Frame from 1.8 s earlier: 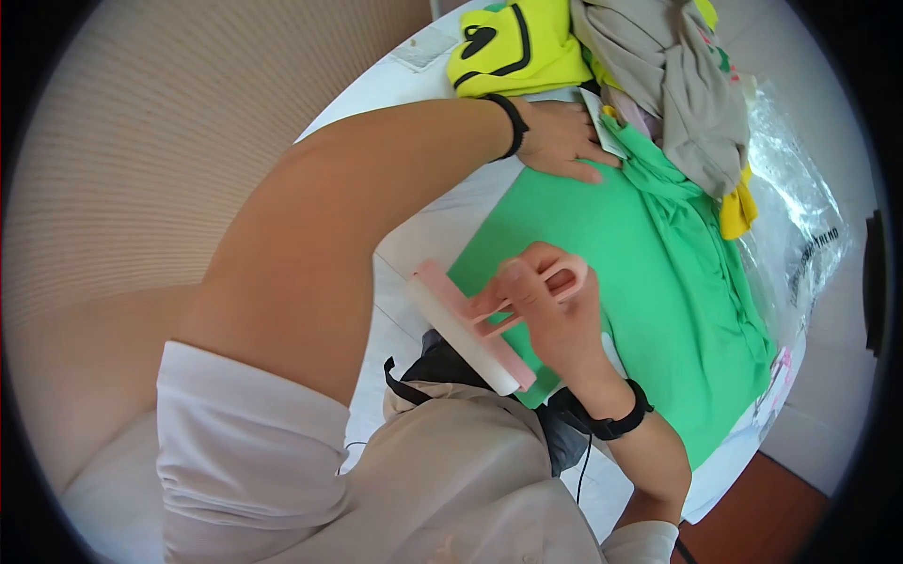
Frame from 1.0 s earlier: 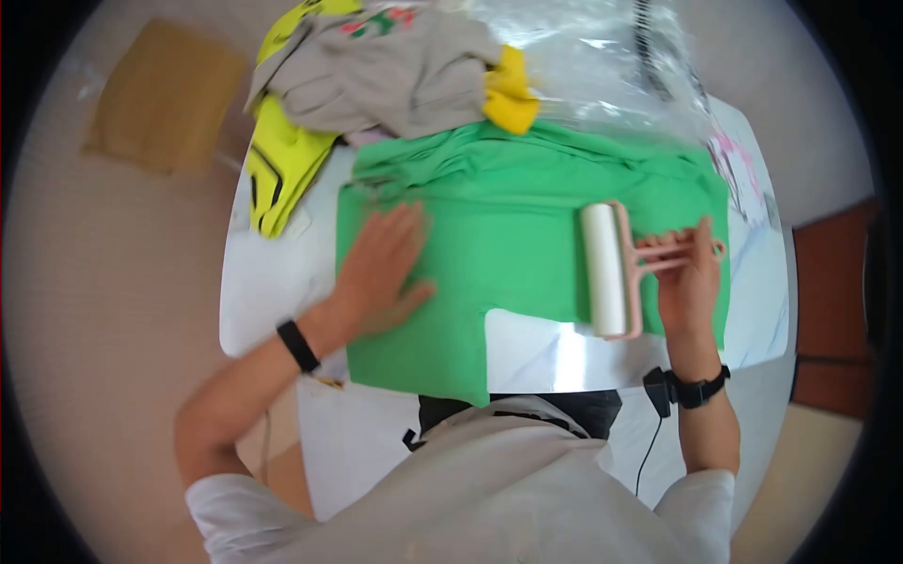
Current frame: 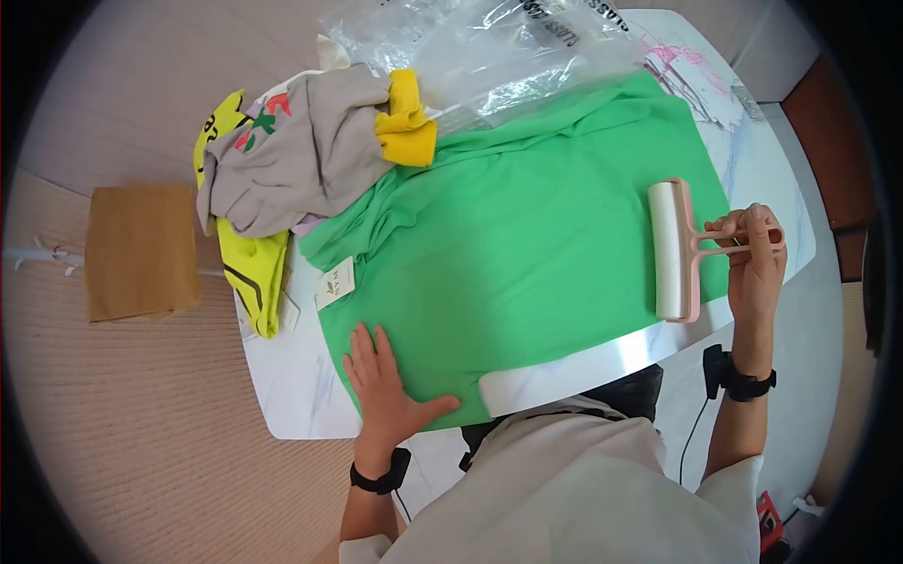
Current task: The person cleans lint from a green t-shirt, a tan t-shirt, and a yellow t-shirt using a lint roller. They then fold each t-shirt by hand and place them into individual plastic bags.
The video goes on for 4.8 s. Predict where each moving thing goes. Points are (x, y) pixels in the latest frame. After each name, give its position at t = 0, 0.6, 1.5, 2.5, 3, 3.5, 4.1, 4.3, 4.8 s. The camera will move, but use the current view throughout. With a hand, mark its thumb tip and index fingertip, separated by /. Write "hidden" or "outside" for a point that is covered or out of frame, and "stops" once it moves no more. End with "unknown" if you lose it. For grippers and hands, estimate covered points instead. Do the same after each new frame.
pink lint roller: (686, 250) (622, 281) (710, 263) (700, 262) (719, 252) (578, 321) (400, 346) (336, 395) (307, 321)
green t-shirt: (515, 240) (543, 226) (540, 240) (498, 270) (487, 280) (468, 283) (454, 288) (439, 307) (429, 321)
left hand: (455, 402)/(376, 330) (446, 402)/(384, 326) (449, 404)/(391, 329) (483, 411)/(453, 349) (468, 405)/(422, 337) (423, 376)/(351, 323) (415, 398)/(339, 370) (422, 406)/(357, 396) (420, 409)/(355, 390)
right hand: (757, 208)/(740, 227) (658, 214)/(649, 243) (781, 202)/(764, 232) (774, 204)/(769, 237) (795, 177)/(781, 219) (665, 195)/(646, 254) (416, 254)/(422, 291) (299, 330)/(327, 351) (259, 242)/(288, 264)

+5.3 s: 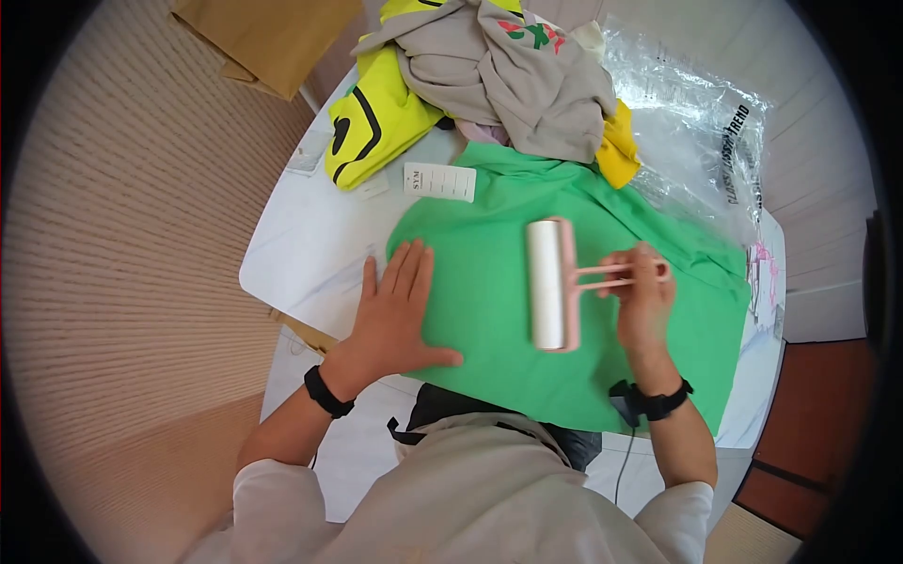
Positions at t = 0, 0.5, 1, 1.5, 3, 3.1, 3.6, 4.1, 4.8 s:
pink lint roller: (566, 282) (536, 309) (711, 343) (664, 360) (741, 392) (738, 384) (736, 398) (678, 367) (683, 365)
green t-shirt: (571, 289) (608, 305) (595, 305) (624, 311) (622, 315) (621, 317) (617, 315) (617, 314) (606, 308)
left hand: (452, 358)/(422, 251) (439, 367)/(425, 259) (438, 365)/(426, 256) (497, 368)/(531, 263) (492, 369)/(530, 267) stops
right hand: (642, 244)/(620, 258) (582, 271)/(564, 279) (767, 335)/(751, 336) (703, 330)/(683, 338) (789, 390)/(774, 393) (791, 385)/(773, 387) (780, 400)/(766, 402) (717, 352)/(706, 357) (724, 380)/(717, 375)

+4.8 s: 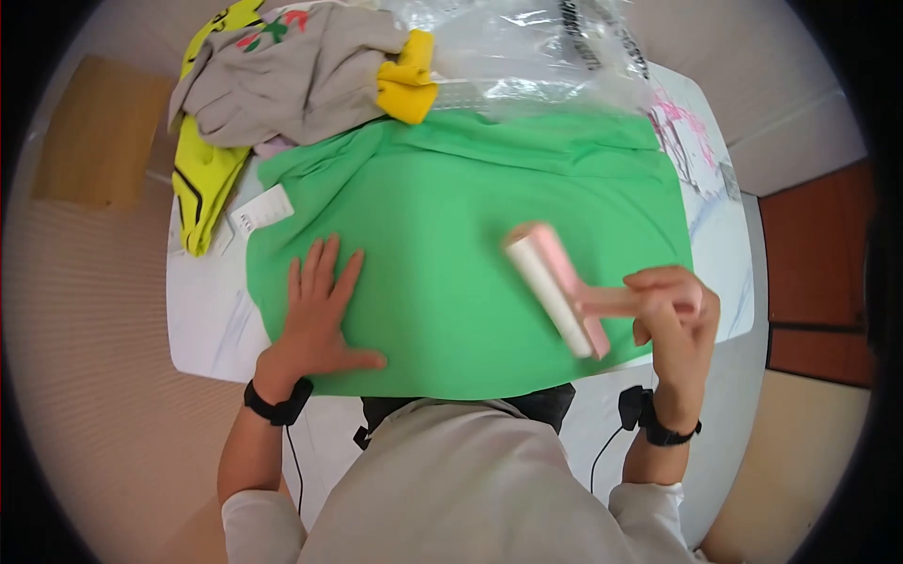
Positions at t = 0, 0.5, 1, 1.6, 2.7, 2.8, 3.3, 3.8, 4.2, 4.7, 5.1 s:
pink lint roller: (569, 293) (457, 356) (433, 352) (536, 300) (673, 287) (676, 287) (539, 285) (722, 259) (636, 305) (706, 272) (688, 295)
green t-shirt: (473, 254) (444, 247) (421, 251) hidden (499, 243) stops
right hand: (639, 293)/(632, 288) (530, 390)/(510, 371) (530, 350)/(511, 358) (641, 236)/(619, 292) (743, 243)/(729, 280) (740, 243)/(725, 278) (536, 329)/(544, 339) (701, 276)/(715, 301) (570, 343)/(595, 352) (756, 253)/(744, 288) (746, 259)/(732, 289)

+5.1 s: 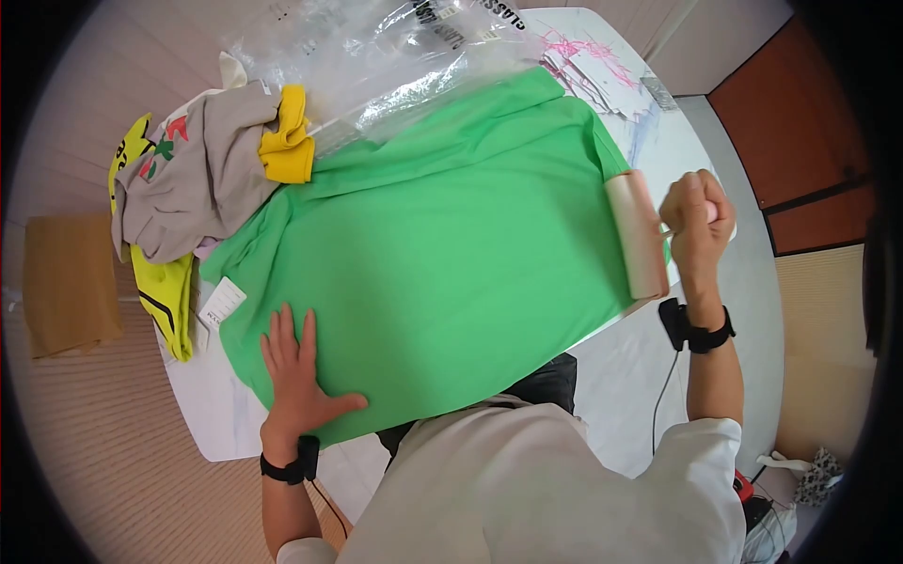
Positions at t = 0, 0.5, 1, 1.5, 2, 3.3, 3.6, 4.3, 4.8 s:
pink lint roller: (642, 234) (606, 241) (493, 306) (496, 318) (496, 318) (398, 281) (536, 217) (577, 263) (361, 328)
green t-shirt: (437, 254) (428, 262) (436, 257) (443, 253) (438, 259) (368, 294) (363, 294) (381, 291) (346, 312)
right hand: (688, 174)/(685, 212) (670, 219)/(658, 219) (479, 415)/(465, 391) (638, 240)/(649, 227) (596, 296)/(615, 303) (451, 282)/(422, 261) (580, 232)/(583, 222) (589, 299)/(603, 300) (392, 347)/(384, 320)

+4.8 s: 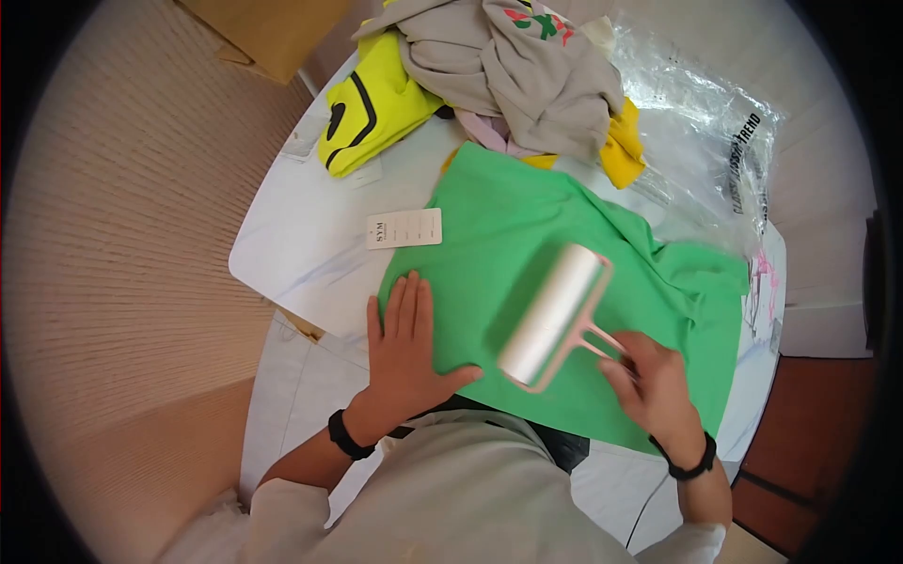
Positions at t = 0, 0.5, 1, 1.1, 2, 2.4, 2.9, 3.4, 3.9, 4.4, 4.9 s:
pink lint roller: (563, 323) (481, 277) (649, 321) (594, 316) (724, 327) (715, 383) (725, 380) (726, 380) (722, 382) (715, 381) (707, 376)
green t-shirt: (571, 303) (566, 304) (577, 309) (592, 314) (607, 322) (594, 328) (591, 327) (610, 347) (628, 341) (633, 336) (620, 335)
left hand: (473, 370)/(423, 286) (472, 381)/(400, 281) (477, 382)/(451, 278) (479, 375)/(482, 266) (458, 379)/(475, 265) (461, 406)/(474, 306) (477, 197)/(459, 178) (522, 326)/(506, 303) (524, 233)/(514, 227) (529, 109)/(525, 93) (543, 255)/(558, 208)
right hand: (605, 364)/(614, 341) (527, 309)/(525, 277) (683, 355)/(687, 330) (639, 352)/(644, 324) (733, 363)/(717, 367) (712, 419)/(695, 418) (719, 419)/(700, 420) (719, 420)/(702, 419) (718, 421)/(703, 417) (715, 423)/(701, 421) (711, 415)/(699, 414)

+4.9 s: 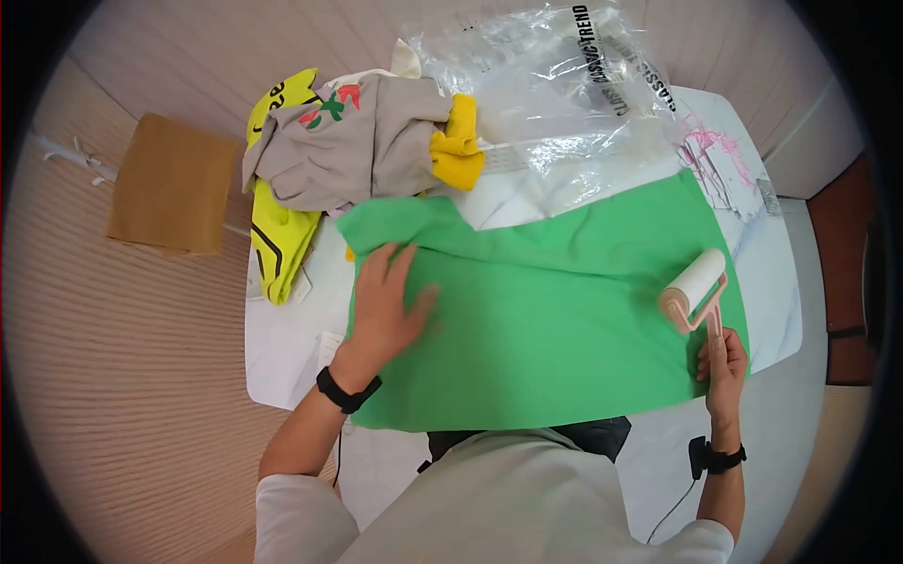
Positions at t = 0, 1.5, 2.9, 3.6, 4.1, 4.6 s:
pink lint roller: (698, 295) (685, 285) (445, 314) (488, 313) (546, 305) (643, 291)
green t-shirt: (543, 317) (523, 315) (507, 326) (530, 323) (538, 322) (529, 317)
left hand: (430, 289)/(415, 246) (434, 390)/(388, 310) (412, 397)/(343, 333) (416, 389)/(385, 292) (421, 380)/(386, 287) (414, 370)/(397, 275)
right hand: (720, 334)/(708, 339) (707, 329)/(704, 329) (489, 320)/(481, 299) (526, 318)/(522, 296) (589, 315)/(575, 285) (689, 302)/(679, 277)

